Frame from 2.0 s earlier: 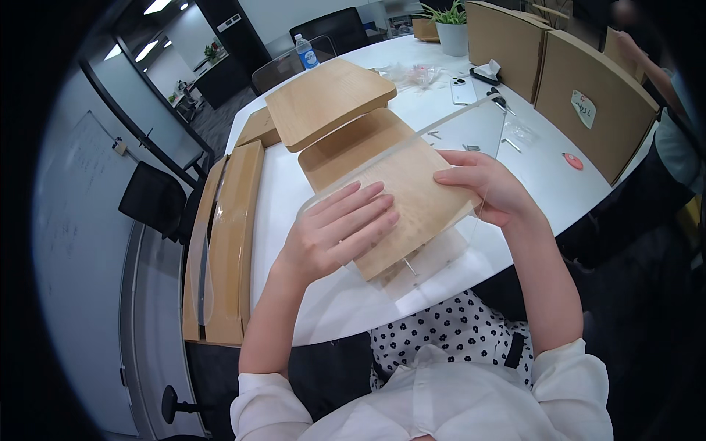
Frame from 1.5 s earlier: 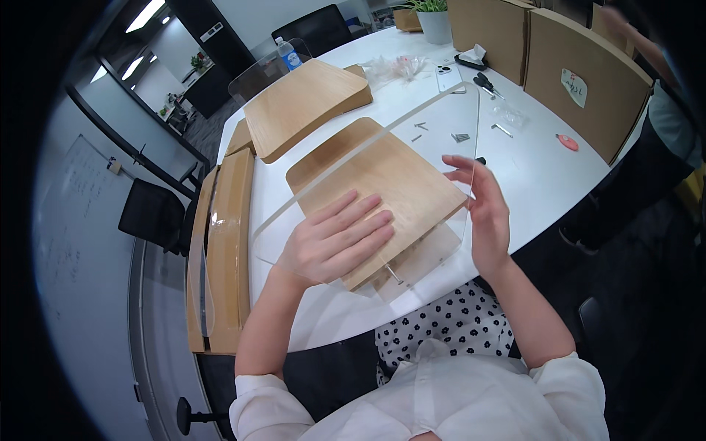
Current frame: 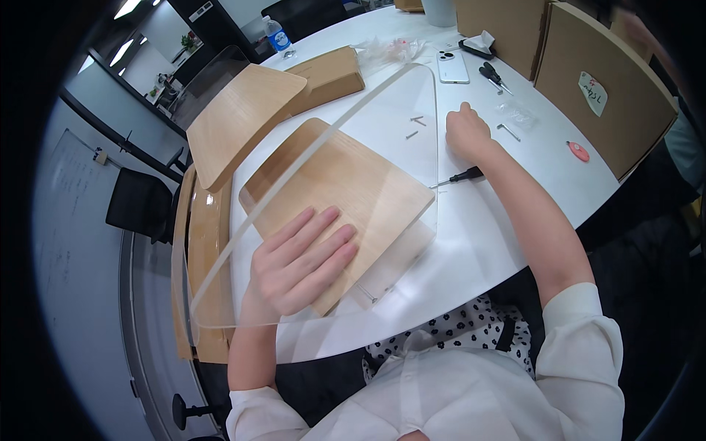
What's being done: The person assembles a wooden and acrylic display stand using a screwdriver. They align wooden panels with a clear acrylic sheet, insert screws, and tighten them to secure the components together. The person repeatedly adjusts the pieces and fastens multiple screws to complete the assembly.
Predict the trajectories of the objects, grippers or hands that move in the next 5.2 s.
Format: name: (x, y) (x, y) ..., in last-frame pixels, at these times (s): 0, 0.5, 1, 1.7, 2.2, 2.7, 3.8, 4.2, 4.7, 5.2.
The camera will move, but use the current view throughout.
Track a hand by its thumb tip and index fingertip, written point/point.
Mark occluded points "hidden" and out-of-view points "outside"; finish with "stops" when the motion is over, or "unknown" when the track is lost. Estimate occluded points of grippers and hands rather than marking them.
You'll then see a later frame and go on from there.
clear acrylic sheet: (336, 220) (323, 210) (328, 204) (333, 203) (328, 199) (330, 198) (341, 202) (343, 205) stops
silver screw: hidden (481, 187) (433, 241) (420, 228) stops
left hand: (339, 253)/(346, 241) (339, 252)/(346, 238) (333, 247)/(340, 228) (337, 246)/(343, 228) (343, 247)/(353, 231) (345, 248)/(354, 229) (347, 248)/(358, 230) stops
right hand: (456, 134)/(455, 129) (487, 190)/(483, 178) (436, 245)/(438, 236) (427, 250)/(431, 240) (423, 245)/(431, 237) (445, 255)/(441, 241) (432, 241)/(433, 243) (434, 235)/(437, 257) (443, 240)/(445, 234) (427, 239)/(419, 257)

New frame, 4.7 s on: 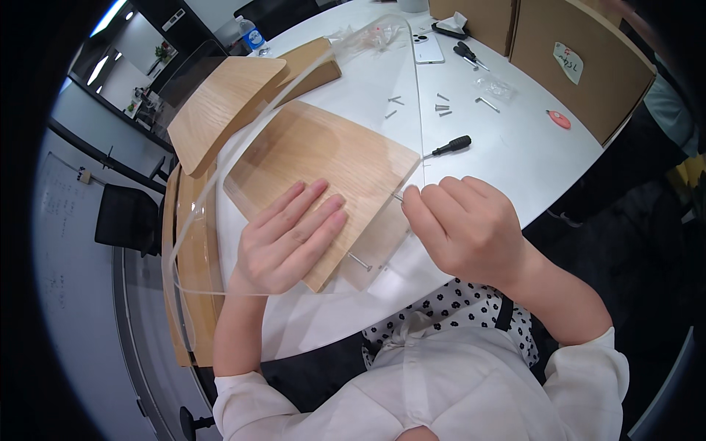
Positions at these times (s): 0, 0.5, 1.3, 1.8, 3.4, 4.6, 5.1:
clear acrylic sheet: (316, 182) (318, 186) (325, 190) (324, 191) (333, 190) (358, 196) (360, 197)
silver screw: (399, 198) (399, 200) (409, 203) stops
black-handled screwdriver: (442, 150) (442, 150) (491, 181) (480, 240) (476, 234) (473, 232) (479, 235)
right hand: (424, 210)/(424, 203) (406, 210)/(400, 230) (499, 204)/(498, 185) (488, 260)/(485, 227) (482, 245)/(485, 231) (474, 242)/(474, 250) (496, 240)/(495, 230)

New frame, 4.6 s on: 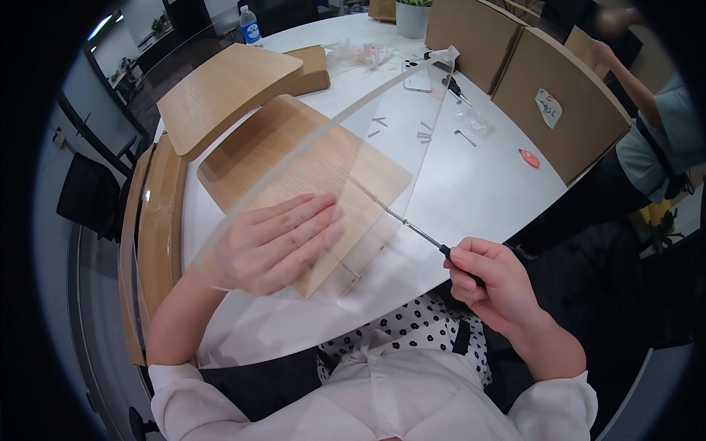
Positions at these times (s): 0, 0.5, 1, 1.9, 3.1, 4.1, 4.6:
clear acrylic sheet: (347, 204) (349, 205) (353, 210) (344, 207) (335, 205) (327, 199) (330, 200)
left hand: (313, 243)/(330, 218) (318, 242)/(333, 220) (323, 238)/(334, 220) (327, 238)/(336, 226) (327, 238)/(336, 225) (323, 242)/(335, 228) (323, 242)/(334, 229)
right hand: (448, 259)/(447, 266) (469, 258)/(470, 249) (453, 256)/(446, 267) (451, 260)/(446, 263) (463, 259)/(467, 254) (459, 256)/(456, 255) (460, 262)/(460, 251)

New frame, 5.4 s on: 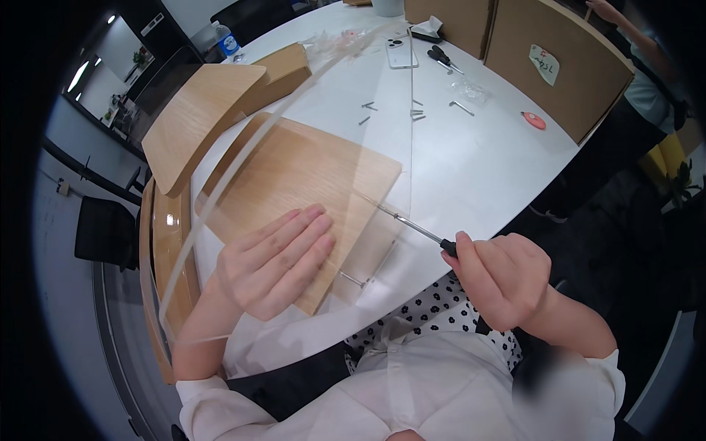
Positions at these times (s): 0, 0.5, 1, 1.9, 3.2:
right hand: (457, 247)/(462, 238) (449, 241)/(449, 261) (458, 236)/(446, 235) (455, 239)/(448, 253) (449, 249)/(453, 245)

